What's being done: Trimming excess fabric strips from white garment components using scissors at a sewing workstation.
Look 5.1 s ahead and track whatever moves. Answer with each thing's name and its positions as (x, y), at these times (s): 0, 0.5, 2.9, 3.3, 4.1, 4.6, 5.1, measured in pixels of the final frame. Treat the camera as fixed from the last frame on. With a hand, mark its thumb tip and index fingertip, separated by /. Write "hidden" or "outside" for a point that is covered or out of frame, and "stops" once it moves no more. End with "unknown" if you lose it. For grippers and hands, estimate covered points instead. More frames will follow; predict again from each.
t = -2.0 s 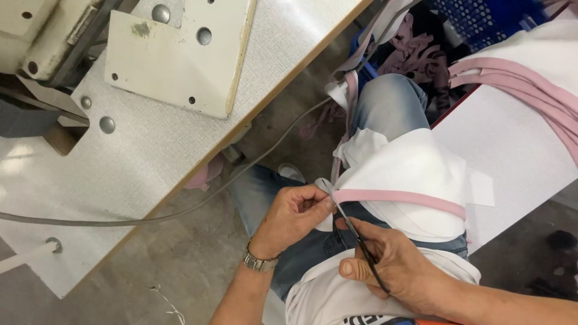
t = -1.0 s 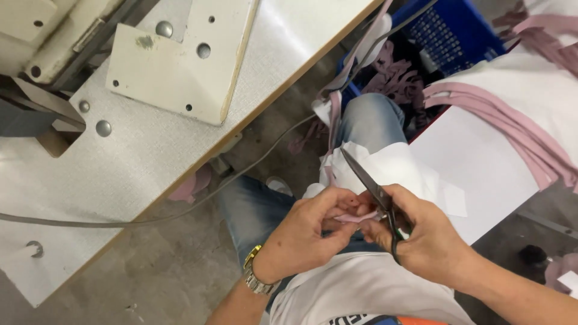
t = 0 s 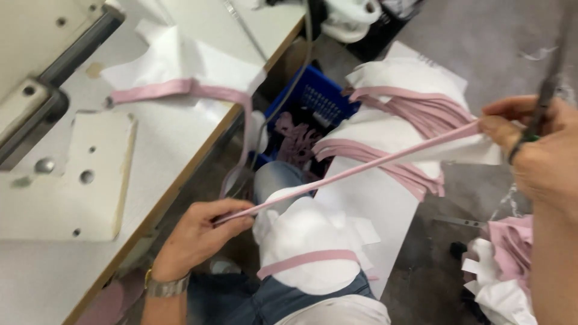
metal scissors with green and black handles: (544, 99) (533, 87) (407, 246) (327, 298) (272, 320) (276, 321) (277, 323)
white fabric panel with pink trim: (361, 169) (350, 164) hidden (304, 244) (303, 248) (302, 252) (301, 254)
white fabric panel with pink trim: hidden hidden hidden (207, 249) (199, 259) (189, 262) (195, 266)
left hand: (250, 221)/(254, 215) (242, 158)/(237, 177) unknown
right hand: (482, 117)/(490, 109) (478, 115)/(487, 109) (396, 255)/(396, 239) (334, 289)/(311, 306) outside/(263, 299) outside/(264, 293) outside/(264, 296)

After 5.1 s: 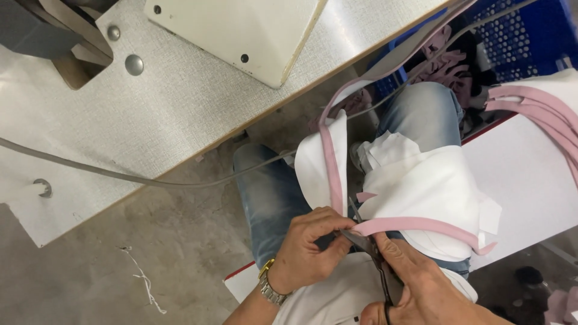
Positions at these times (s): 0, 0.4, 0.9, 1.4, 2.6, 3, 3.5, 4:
metal scissors with green and black handles: (376, 255) (377, 249) (427, 210) outside outside outside outside outside
white fabric panel with pink trim: (424, 203) (424, 199) (451, 206) (451, 206) (451, 206) (451, 206) (451, 206) hidden
white fabric panel with pink trim: (325, 158) (327, 156) (341, 139) (478, 162) (574, 91) (576, 96) (558, 128) (437, 200)
white fabric panel with pink trim: hidden hidden hidden hidden hidden hidden (479, 47) (402, 93)
left hand: (350, 233)/(356, 227) (359, 231)/(358, 228) (395, 230)/(414, 198) (500, 185)/(484, 190) (505, 33)/(468, 56) (485, 29)/(448, 57) (425, 108)/(422, 107) (338, 186)/(342, 191)
right hand: (361, 315)/(378, 224) (364, 310)/(373, 223) (404, 240)/(405, 214) outside outside outside unknown

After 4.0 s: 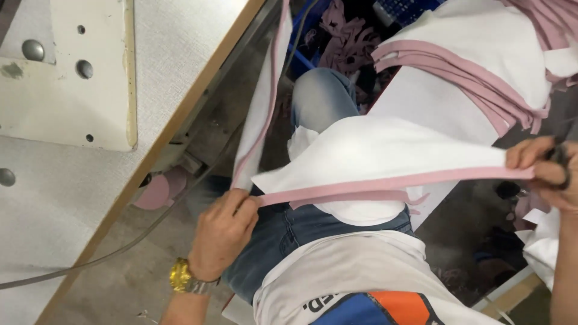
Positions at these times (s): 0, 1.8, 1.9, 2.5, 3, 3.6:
metal scissors with green and black handles: (560, 164) (301, 261) (294, 262) (318, 258) (339, 218) (387, 130)
white fabric panel with pink trim: (384, 164) (350, 180) (351, 181) (353, 178) (358, 182) (358, 182)
white fabric panel with pink trim: (264, 104) (239, 155) (240, 155) (241, 152) (239, 144) (250, 117)
left hand: (250, 203)/(254, 207) (256, 232)/(260, 245) (259, 232)/(261, 245) (262, 237)/(264, 242) (260, 230)/(260, 229) (343, 173)/(329, 120)
right hand: (548, 185)/(530, 173) (307, 291)/(276, 270) (295, 294)/(270, 267) (323, 303)/(305, 263) unknown

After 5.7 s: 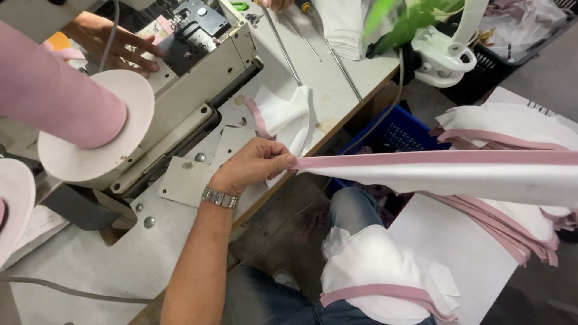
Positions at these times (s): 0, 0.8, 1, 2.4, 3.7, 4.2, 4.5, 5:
metal scissors with green and black handles: hidden hidden hidden outside (288, 275) (395, 217) (455, 184) (509, 185)
white fabric panel with pink trim: (443, 173) (443, 242) (430, 235) (372, 272) (381, 273) stops
white fabric panel with pink trim: (282, 117) (302, 227) hidden (262, 277) hidden (331, 308) (342, 253) (365, 225)
left hand: (296, 157)/(292, 170) (302, 270)/(287, 285) (292, 254)/(293, 250) (293, 294)/(288, 305) unknown

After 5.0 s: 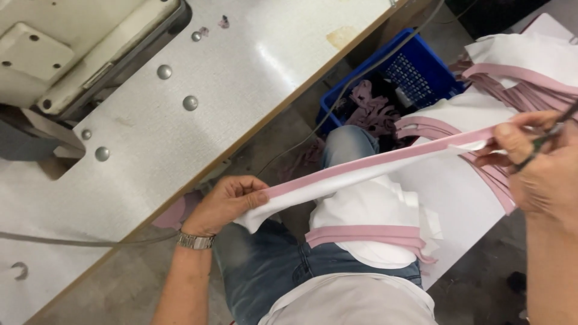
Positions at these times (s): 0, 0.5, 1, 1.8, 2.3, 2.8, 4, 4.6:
metal scissors with green and black handles: (551, 134) (577, 135) outside (490, 118) (428, 242) (425, 234) (441, 206) (451, 239)
stack of white panels with pink trim: (370, 224) (370, 224) (370, 224) (370, 224) (370, 224) (372, 216) (391, 199) (458, 180)
white fabric panel with pink trim: (370, 172) (393, 162) (390, 162) (307, 198) (261, 219) (272, 220) stops
left hand: (267, 196)/(273, 197) (262, 184)/(263, 183) (250, 174)/(255, 177) unknown
right hand: (500, 127)/(509, 122) (541, 129)/(551, 145) (553, 127)/(549, 134) (456, 132)/(451, 130) (442, 275)/(417, 230) (422, 262)/(422, 227) (451, 205)/(445, 195) (473, 262)/(469, 227)

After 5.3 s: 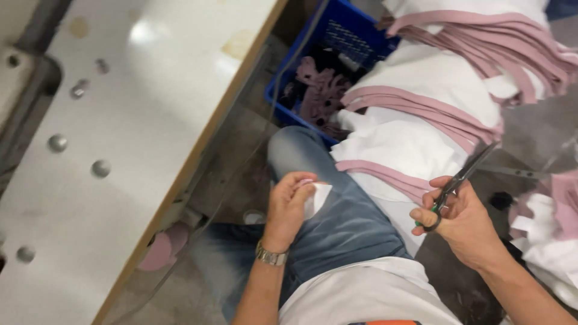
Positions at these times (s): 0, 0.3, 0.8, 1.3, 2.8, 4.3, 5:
metal scissors with green and black handles: (453, 185) (410, 172) (348, 176) (307, 184) (413, 113) (402, 173) (343, 220)
white fabric panel with pink trim: (314, 197) (299, 208) (295, 237) (279, 228) (293, 203) (333, 208) (296, 220)
left hand: (313, 187)/(315, 179) (301, 196)/(303, 184) (297, 214)/(301, 206) (274, 222)/(278, 220) (212, 260)/(221, 251) (349, 188)/(356, 180) (296, 199)/(303, 206)
right hand: (417, 210)/(434, 187) (377, 218)/(387, 183) (326, 197)/(316, 195) (294, 202)/(293, 211) (380, 113)/(389, 116) (367, 172)/(358, 181) (333, 222)/(337, 233)

